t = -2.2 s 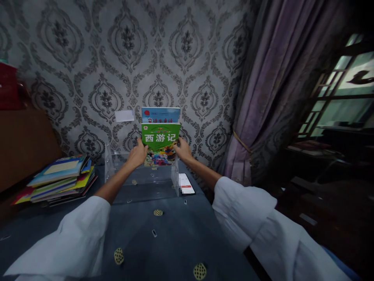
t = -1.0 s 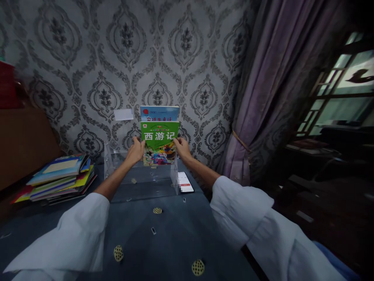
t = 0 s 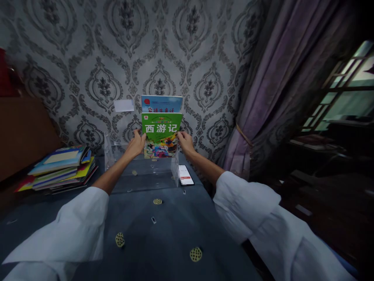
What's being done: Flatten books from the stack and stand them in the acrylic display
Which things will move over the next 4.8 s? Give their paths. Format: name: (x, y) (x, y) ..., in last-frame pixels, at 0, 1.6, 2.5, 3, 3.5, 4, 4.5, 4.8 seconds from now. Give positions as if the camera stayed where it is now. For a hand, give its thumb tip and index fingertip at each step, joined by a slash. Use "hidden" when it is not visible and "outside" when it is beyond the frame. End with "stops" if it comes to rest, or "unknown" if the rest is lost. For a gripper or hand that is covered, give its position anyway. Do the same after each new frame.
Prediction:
small blue carp storybook: (60, 159) (60, 159) (57, 160) (53, 176) (62, 208) (70, 236) (111, 240) (140, 237)
right hand: (177, 132)/(175, 134) (126, 206)/(126, 207) (129, 208)/(127, 211) (130, 209)/(128, 212) (130, 209)/(127, 212) (129, 210)/(127, 213) (140, 206)/(137, 206) (157, 204)/(154, 202)

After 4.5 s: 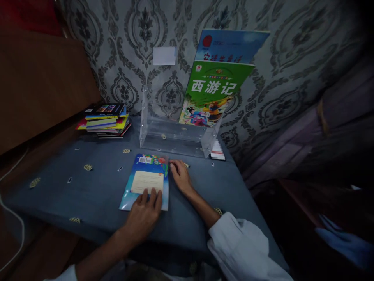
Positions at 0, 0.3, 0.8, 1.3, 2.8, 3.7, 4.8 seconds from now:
small blue carp storybook: (147, 181) (169, 186) (168, 186) (168, 187) (167, 186) (159, 187) (158, 185)
left hand: (151, 206)/(161, 194) (184, 220)/(186, 201) (157, 170)/(158, 160) (166, 168)/(167, 160) (186, 169)/(190, 163) (192, 185)/(192, 174) (189, 180)/(189, 174)
right hand: (171, 164)/(167, 164) (186, 167)/(182, 165) (186, 172)/(182, 166) (189, 171)/(183, 167) (194, 169)/(190, 162) (196, 169)/(192, 164) (196, 169)/(190, 165)

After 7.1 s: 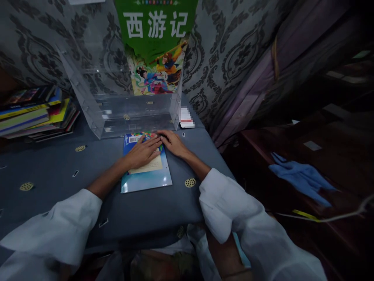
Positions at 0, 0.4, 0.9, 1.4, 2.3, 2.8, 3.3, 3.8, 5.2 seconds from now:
left hand: (160, 152)/(163, 142) (162, 163)/(166, 153) (162, 186)/(173, 175) (162, 189)/(168, 174) (163, 187)/(164, 175) (163, 186)/(163, 176) (164, 186)/(164, 176) (138, 196)/(143, 170) (134, 150)/(134, 138)
right hand: (161, 137)/(155, 133) (160, 138)/(155, 133) (157, 141)/(155, 133) (155, 149)/(154, 138) (167, 178)/(162, 162) (169, 178)/(163, 166) (167, 186)/(162, 168) (167, 185)/(162, 170) (154, 143)/(153, 135)

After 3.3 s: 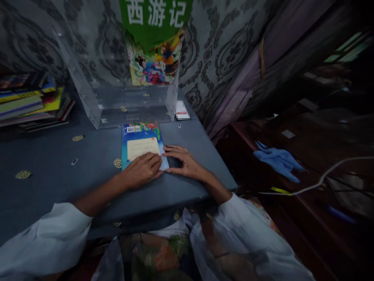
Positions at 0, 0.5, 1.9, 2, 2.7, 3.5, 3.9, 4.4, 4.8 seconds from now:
small blue carp storybook: (143, 147) (143, 147) (145, 149) (145, 150) (146, 158) (147, 205) (148, 205) (146, 190) (143, 147)
left hand: (163, 171)/(162, 163) (138, 180)/(143, 157) (133, 140)/(132, 129) (133, 141)/(133, 129) (133, 149)/(132, 136) (132, 188)/(135, 167) (131, 189)/(134, 167) (117, 174)/(129, 163) (123, 163)/(127, 165)
right hand: (165, 171)/(160, 155) (165, 170)/(161, 157) (152, 134)/(151, 126) (152, 134)/(150, 126) (153, 141)/(150, 133) (177, 211)/(158, 172) (169, 204)/(158, 175) (163, 170)/(155, 160) (163, 154)/(156, 155)

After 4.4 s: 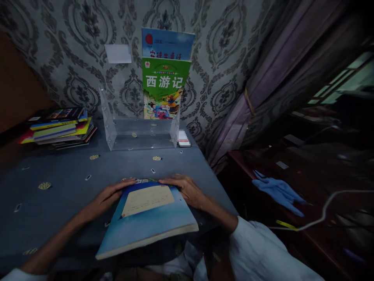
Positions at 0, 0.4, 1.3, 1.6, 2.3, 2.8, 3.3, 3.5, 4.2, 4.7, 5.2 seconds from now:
small blue carp storybook: (148, 208) (149, 167) stops
left hand: (124, 190)/(135, 181) (131, 180)/(133, 183) (137, 178)/(133, 164) (136, 174)/(135, 165) (137, 156)/(139, 153) (141, 155)/(147, 151) (152, 154)/(159, 151) (155, 154)/(162, 150) stops
right hand: (165, 190)/(158, 181) (165, 175)/(159, 176) (162, 176)/(169, 180) (161, 177)/(168, 179) (159, 159)/(157, 156) (161, 158)/(157, 155) (161, 158)/(157, 155) (161, 158)/(157, 155) (163, 157)/(159, 155) (164, 158)/(159, 155) (166, 162)/(160, 159)

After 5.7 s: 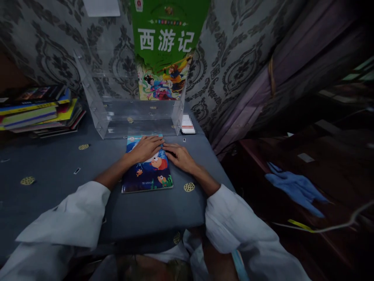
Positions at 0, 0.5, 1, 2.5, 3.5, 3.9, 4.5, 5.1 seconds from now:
left hand: (160, 147)/(165, 142) (161, 152)/(164, 145) (162, 154)/(166, 150) (166, 192)/(168, 163) (166, 189)/(172, 185) (161, 199)/(171, 189) (142, 206)/(155, 192) (127, 206)/(137, 194)
right hand: (165, 153)/(159, 150) (164, 154)/(160, 153) (166, 161)/(162, 161) (168, 163)/(164, 165) (169, 164)/(164, 164) (169, 165)/(163, 165) (167, 168)/(162, 167) (135, 213)/(128, 192)

